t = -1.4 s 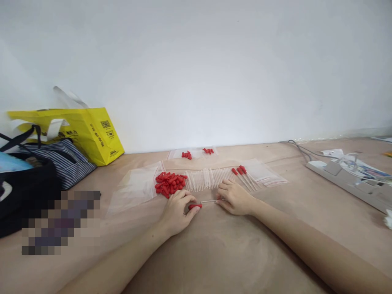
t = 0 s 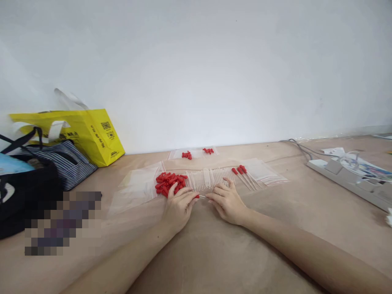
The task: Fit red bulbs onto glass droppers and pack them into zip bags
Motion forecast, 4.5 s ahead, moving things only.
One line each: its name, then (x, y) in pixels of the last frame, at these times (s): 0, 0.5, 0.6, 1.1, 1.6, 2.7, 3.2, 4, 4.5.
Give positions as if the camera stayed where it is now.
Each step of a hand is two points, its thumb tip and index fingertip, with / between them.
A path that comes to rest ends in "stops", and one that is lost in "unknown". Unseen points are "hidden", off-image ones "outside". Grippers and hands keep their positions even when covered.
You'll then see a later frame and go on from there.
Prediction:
red rubber bulb: (196, 197) (197, 201) (198, 203) (199, 204) (198, 199) (236, 171) hidden hidden hidden
glass dropper tube: (205, 197) (205, 201) (206, 203) (206, 204) (208, 199) (243, 179) hidden hidden hidden
red rubber bulb: hidden hidden hidden hidden hidden hidden hidden (185, 173) (195, 204)
left hand: (196, 198)/(200, 196) (198, 201)/(202, 202) (199, 202)/(203, 203) (201, 204)/(204, 206) (198, 200)/(200, 199) (193, 198)/(193, 195) (180, 183)/(177, 179) (189, 175)/(186, 177) (191, 209)/(197, 214)
right hand: (211, 200)/(206, 198) (214, 203)/(206, 202) (215, 204)/(206, 203) (213, 205)/(205, 207) (213, 199)/(211, 199) (241, 174)/(245, 176) (233, 175)/(237, 181) (232, 175)/(234, 181) (220, 201)/(222, 200)

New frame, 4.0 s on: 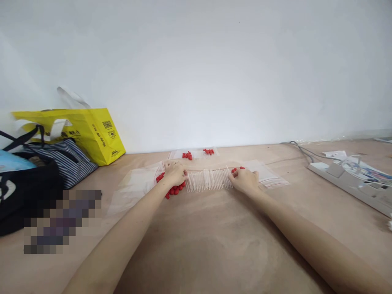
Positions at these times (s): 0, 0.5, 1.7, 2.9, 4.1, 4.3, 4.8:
red rubber bulb: (185, 173) (195, 205) (196, 199) (196, 200) (196, 204) stops
left hand: (189, 176)/(186, 177) (191, 210)/(196, 215) (196, 201)/(200, 199) (199, 201)/(200, 202) (201, 203)/(201, 205) (200, 204)/(204, 198) (201, 204)/(203, 204)
right hand: (233, 176)/(234, 183) (220, 202)/(222, 201) (213, 200)/(207, 199) (209, 202)/(206, 206) (207, 204)/(205, 207) (208, 203)/(206, 203) (211, 204)/(211, 207)

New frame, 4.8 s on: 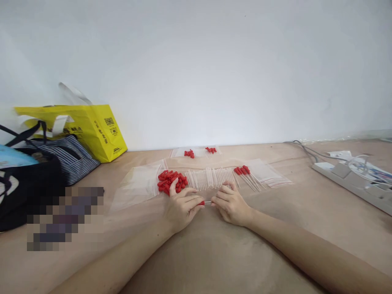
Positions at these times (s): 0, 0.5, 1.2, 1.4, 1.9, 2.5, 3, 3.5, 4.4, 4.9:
red rubber bulb: (201, 203) (201, 203) (244, 168) (245, 168) hidden hidden hidden hidden hidden hidden
glass dropper tube: (209, 203) (209, 203) (251, 175) (251, 175) hidden hidden hidden hidden hidden hidden
red rubber bulb: hidden hidden hidden hidden hidden hidden (191, 187) (197, 204) (197, 197) (199, 196)
glass dropper tube: hidden hidden hidden hidden hidden hidden (219, 189) (214, 202) (211, 197) (208, 197)
left hand: (203, 203)/(206, 203) (203, 202)/(205, 203) (194, 195)/(196, 189) (190, 193)/(189, 188) (184, 187)/(180, 179) (173, 181)/(170, 179) (185, 190)/(187, 189) (198, 208)/(202, 201) (198, 200)/(201, 198) (198, 199)/(202, 198)
right hand: (214, 203)/(214, 206) (211, 203)/(212, 207) (246, 171)/(247, 176) (246, 174)/(248, 178) (237, 175)/(240, 181) (236, 177)/(237, 179) (224, 192)/(227, 194) (222, 204)/(224, 201) (218, 199)/(214, 197) (215, 199)/(209, 199)

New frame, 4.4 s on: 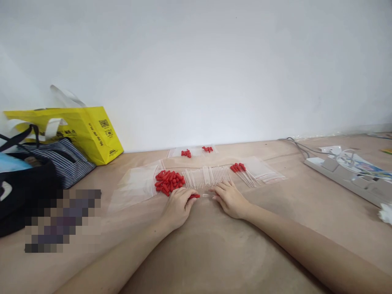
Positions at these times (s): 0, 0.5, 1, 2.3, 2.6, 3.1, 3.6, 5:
red rubber bulb: (195, 196) (196, 195) (196, 199) (197, 199) (200, 200) (233, 167) (233, 168) hidden
glass dropper tube: (208, 195) (206, 195) (205, 198) (206, 198) (209, 199) (240, 174) (240, 175) hidden
left hand: (195, 198)/(199, 196) (195, 198)/(200, 196) (199, 199)/(201, 201) (199, 201)/(200, 196) (198, 203)/(204, 197) (196, 202)/(200, 199) (196, 202)/(200, 200) (187, 200)/(186, 201)
right hand: (215, 196)/(211, 195) (212, 197)/(206, 197) (212, 199)/(207, 201) (211, 198)/(206, 198) (214, 198)/(211, 200) (241, 172)/(240, 177) (240, 172)/(242, 173) (230, 173)/(232, 174)

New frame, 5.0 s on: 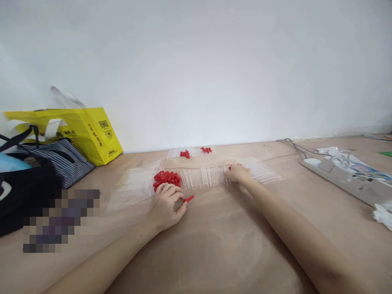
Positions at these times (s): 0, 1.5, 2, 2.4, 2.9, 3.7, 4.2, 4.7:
red rubber bulb: (189, 198) (191, 197) (194, 196) (194, 199) (196, 203) (195, 204) (194, 203) (226, 166)
glass dropper tube: hidden (207, 196) (203, 196) (202, 199) (204, 203) (204, 204) (205, 201) (234, 174)
left hand: (184, 200)/(184, 201) (191, 199)/(194, 199) (192, 198)/(198, 195) (195, 199)/(197, 201) (198, 202)/(200, 204) (200, 205)/(200, 207) (199, 205)/(199, 203) (191, 199)/(193, 195)
right hand: (228, 174)/(230, 175) (212, 195)/(213, 197) (208, 199)/(204, 198) (207, 203)/(202, 203) (208, 204)/(202, 205) (207, 205)/(206, 207) (207, 202)/(206, 202) (232, 174)/(232, 175)

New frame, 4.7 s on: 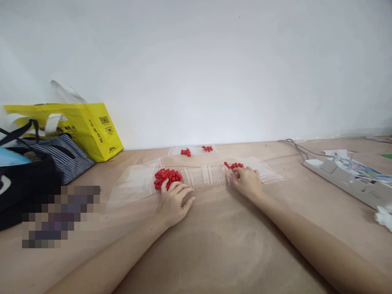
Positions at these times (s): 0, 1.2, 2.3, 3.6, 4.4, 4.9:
left hand: (192, 197)/(193, 193) (178, 189)/(173, 188) (201, 203)/(202, 204) (199, 199)/(200, 201) (202, 203)/(202, 203) (202, 206)/(202, 208)
right hand: (233, 173)/(232, 174) (230, 174)/(229, 174) (217, 201)/(221, 199) (211, 201)/(207, 203) (208, 203)/(205, 204) (209, 204)/(204, 207)

